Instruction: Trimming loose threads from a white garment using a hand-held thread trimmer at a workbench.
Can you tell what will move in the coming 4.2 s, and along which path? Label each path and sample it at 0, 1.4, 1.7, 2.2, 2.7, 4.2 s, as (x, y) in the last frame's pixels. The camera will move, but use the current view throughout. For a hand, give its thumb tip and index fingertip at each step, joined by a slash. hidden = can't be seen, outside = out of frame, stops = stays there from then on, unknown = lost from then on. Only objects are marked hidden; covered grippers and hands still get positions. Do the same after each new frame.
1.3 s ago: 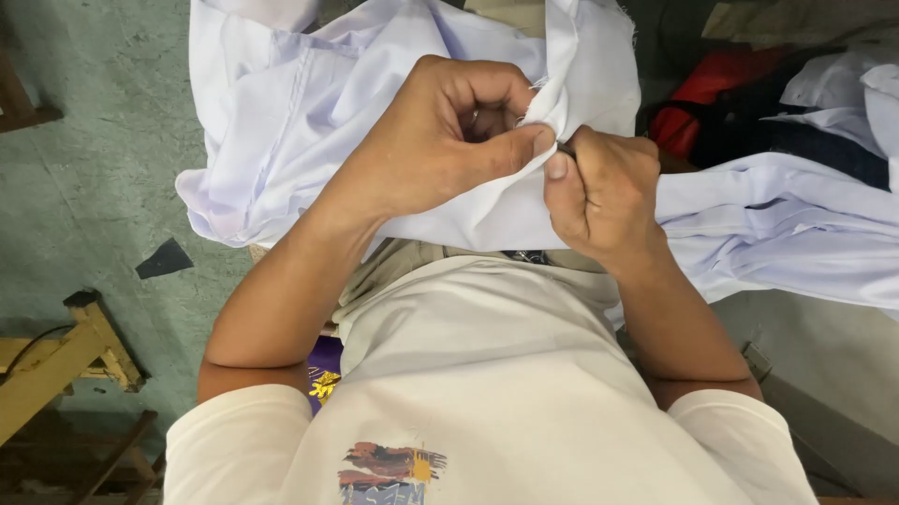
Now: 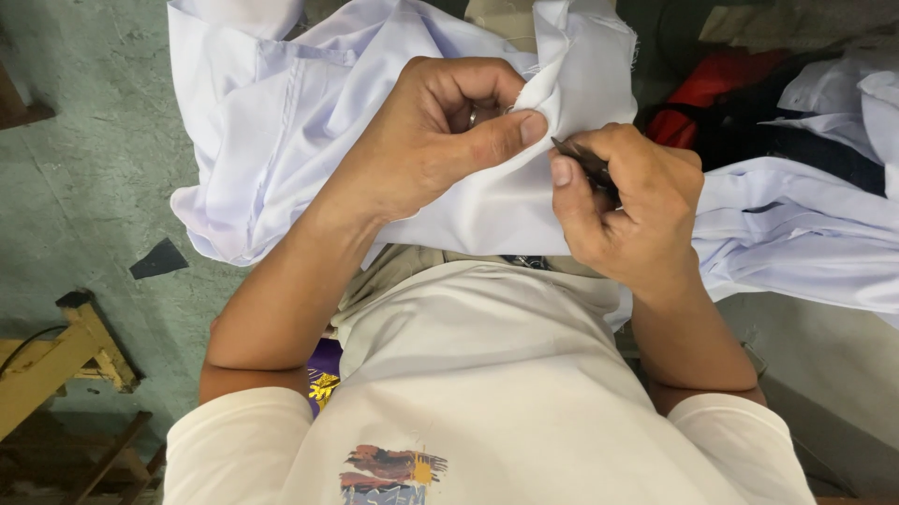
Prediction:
white garment: (372, 105) (374, 109) (374, 109) (390, 96) (437, 118) (430, 129)
black thread snips: (593, 168) (605, 183) (595, 179) (725, 130) (626, 239) (623, 229)
left hand: (543, 122)/(530, 139) (548, 131)/(523, 152) (545, 131)/(532, 150) (528, 140)/(533, 141) (545, 216)/(550, 229) (548, 219)/(553, 233)
right hand: (564, 157)/(575, 156) (568, 165)/(583, 172) (563, 166)/(575, 172) (633, 131)/(659, 122) (595, 227)/(595, 218) (597, 218)/(601, 209)

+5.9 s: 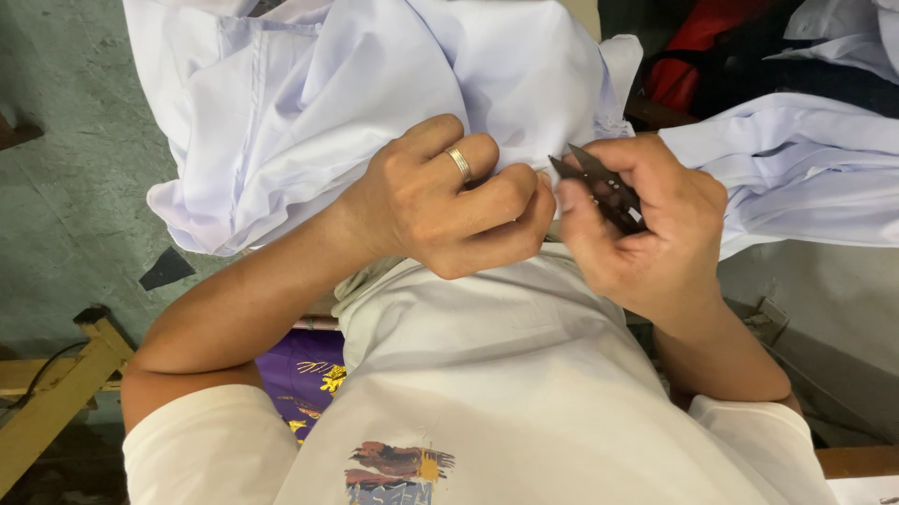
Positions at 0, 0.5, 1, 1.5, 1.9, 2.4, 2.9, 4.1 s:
white garment: (379, 98) (380, 101) (352, 82) (326, 73) (325, 72) (322, 83) (365, 103) (366, 104)
black thread snips: (604, 187) (617, 180) (784, 79) (604, 143) (601, 142) (631, 128) (606, 129) (628, 128)
left hand: (515, 180)/(532, 191) (513, 190)/(526, 199) (547, 151)/(527, 158) (527, 84)/(537, 116) (525, 87)/(531, 122) (543, 119)/(498, 119) (553, 142)/(548, 132) (563, 169)/(540, 139)
right hand: (568, 183)/(584, 170) (578, 172)/(597, 173) (703, 34)/outside (565, 130)/(575, 122) (560, 130)/(574, 121) (576, 128)/(609, 128) (555, 149)/(604, 164) (588, 138)/(596, 145)

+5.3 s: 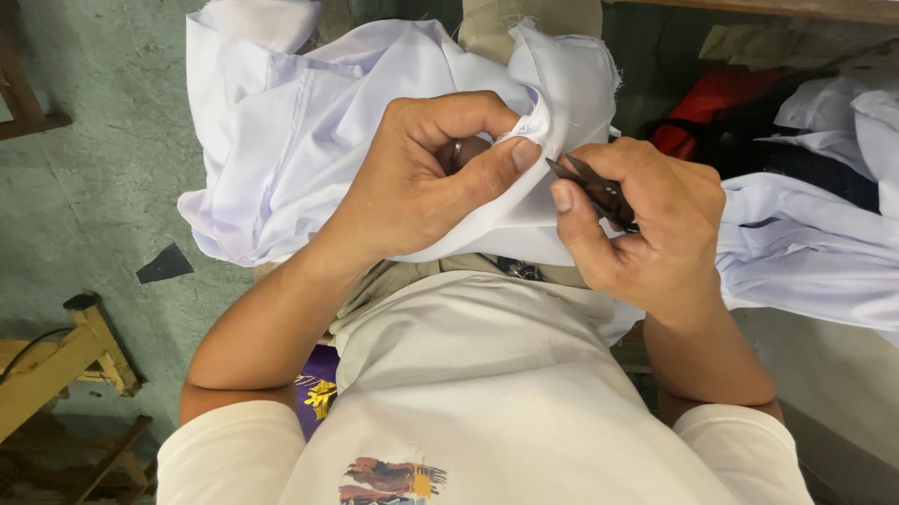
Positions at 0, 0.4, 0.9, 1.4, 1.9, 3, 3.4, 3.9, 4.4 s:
white garment: (368, 123) (370, 125) (370, 125) (369, 129) (368, 132) (361, 141) (346, 148) (317, 161) (335, 155)
black thread snips: (597, 191) (598, 195) (598, 196) (612, 201) (599, 200) (624, 215) (679, 112) (646, 212) (655, 173)
left hand: (533, 146)/(542, 164) (532, 147)/(535, 167) (534, 153)/(539, 172) (530, 155)/(530, 177) (537, 160)/(531, 182) (550, 167)/(548, 186) (533, 150)/(507, 179) (530, 166)/(504, 189) (532, 202)/(527, 193)
right hand: (563, 179)/(573, 172) (560, 185)/(576, 178) (563, 186)/(576, 181) (569, 189)/(590, 186) (563, 186)/(583, 190) (534, 212)/(595, 193) (656, 86)/(679, 81) (584, 215)/(616, 173) (563, 166)/(556, 115)

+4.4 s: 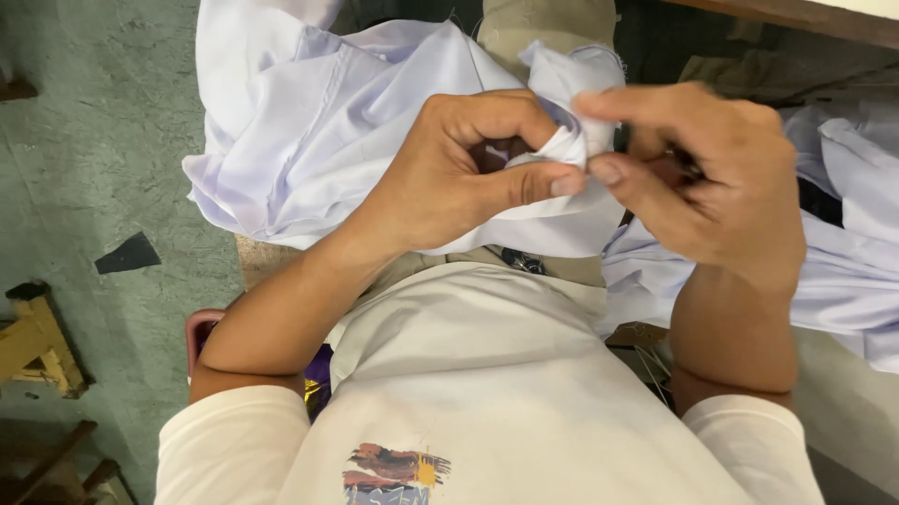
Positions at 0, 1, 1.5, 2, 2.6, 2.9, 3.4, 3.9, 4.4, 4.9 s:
white garment: (386, 123) (424, 122) (423, 143) (453, 160) (443, 161) (443, 161) (444, 162) (424, 166) stops
black thread snips: (681, 166) (711, 175) (638, 263) (643, 274) (626, 263) (626, 263) (630, 257) (654, 244) (621, 234) (616, 238)
left hand: (577, 181)/(568, 174) (528, 187)/(537, 192) (536, 229)/(544, 237) (566, 244)/(569, 229) (564, 241)/(566, 233) (564, 242)/(566, 232) (565, 247)/(570, 240) (562, 248)/(538, 288) (559, 236)/(554, 240) (561, 241)/(560, 244)
right hand: (594, 156)/(591, 107) (628, 177)/(623, 159) (627, 216)/(589, 221) (607, 252)/(624, 241) (596, 242)/(613, 235) (595, 241)/(610, 237) (591, 229)/(597, 229) (606, 235)/(636, 231) (579, 243)/(597, 217) (573, 241)/(592, 222)

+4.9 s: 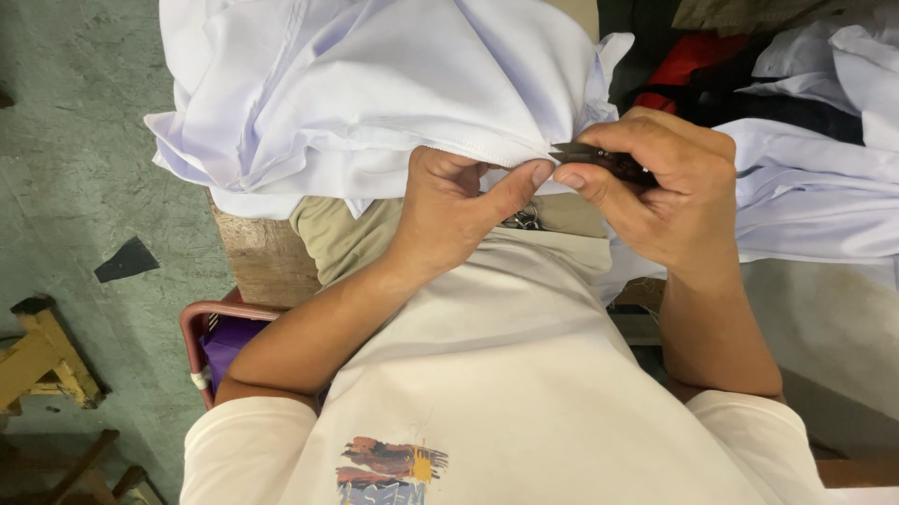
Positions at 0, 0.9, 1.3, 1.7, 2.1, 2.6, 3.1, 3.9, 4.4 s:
white garment: (382, 95) (385, 96) (384, 96) (380, 97) (383, 86) (383, 89) (373, 82) (362, 70) (357, 73)
black thread snips: (607, 161) (611, 165) (611, 166) (635, 164) (625, 177) (627, 209) (691, 184) (617, 114) (612, 133)
left hand: (546, 169)/(545, 173) (550, 172)/(546, 177) (550, 174)/(547, 181) (547, 175)/(541, 181) (558, 212)/(551, 131) (547, 93)/(530, 130) (582, 201)/(544, 82) (528, 74)/(548, 85) (534, 84)/(548, 96)
right hand: (559, 170)/(579, 148) (562, 172)/(585, 153) (563, 172)/(587, 149) (559, 199)/(598, 145) (599, 156)/(582, 144) (577, 177)/(602, 177) (610, 172)/(643, 169) (587, 113)/(602, 84) (577, 133)/(590, 119)

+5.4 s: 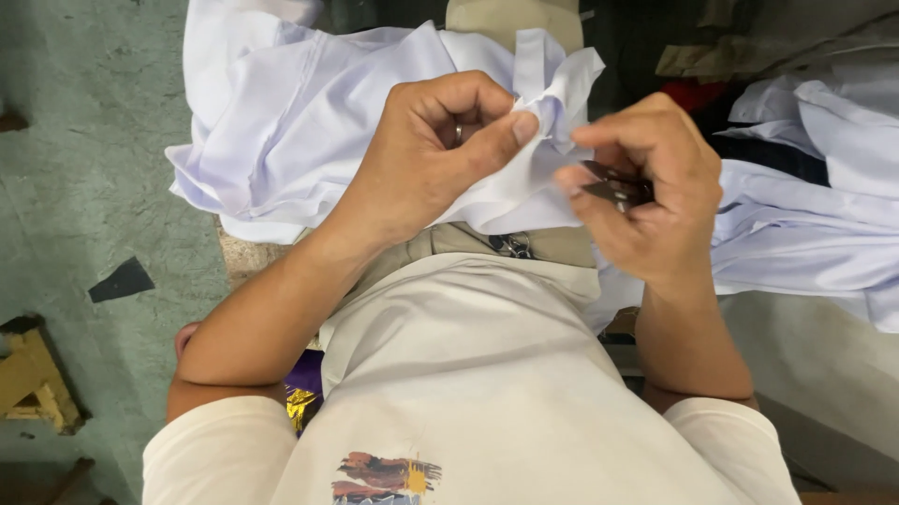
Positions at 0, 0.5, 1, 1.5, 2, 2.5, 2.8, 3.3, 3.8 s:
white garment: (365, 123) (366, 121) (367, 123) (357, 124) (367, 111) (374, 122) (368, 113) (338, 122) (324, 116)
black thread snips: (618, 185) (595, 165) (583, 174) (625, 239) (611, 161) (615, 209) (626, 207) (589, 190) (580, 185)
left hand: (532, 120)/(512, 145) (545, 135)/(544, 162) (548, 141)/(545, 167) (527, 116)/(509, 135) (541, 219)/(537, 209) (528, 291)/(558, 256) (534, 162)/(537, 145) (527, 165)/(510, 91) (509, 177)/(505, 112)
right hand: (560, 169)/(582, 140) (551, 188)/(574, 138) (550, 184)/(563, 155) (552, 192)/(551, 186) (549, 250)/(522, 120) (648, 151)/(585, 139) (573, 189)/(601, 150) (559, 167)/(543, 183) (547, 163)/(540, 178)

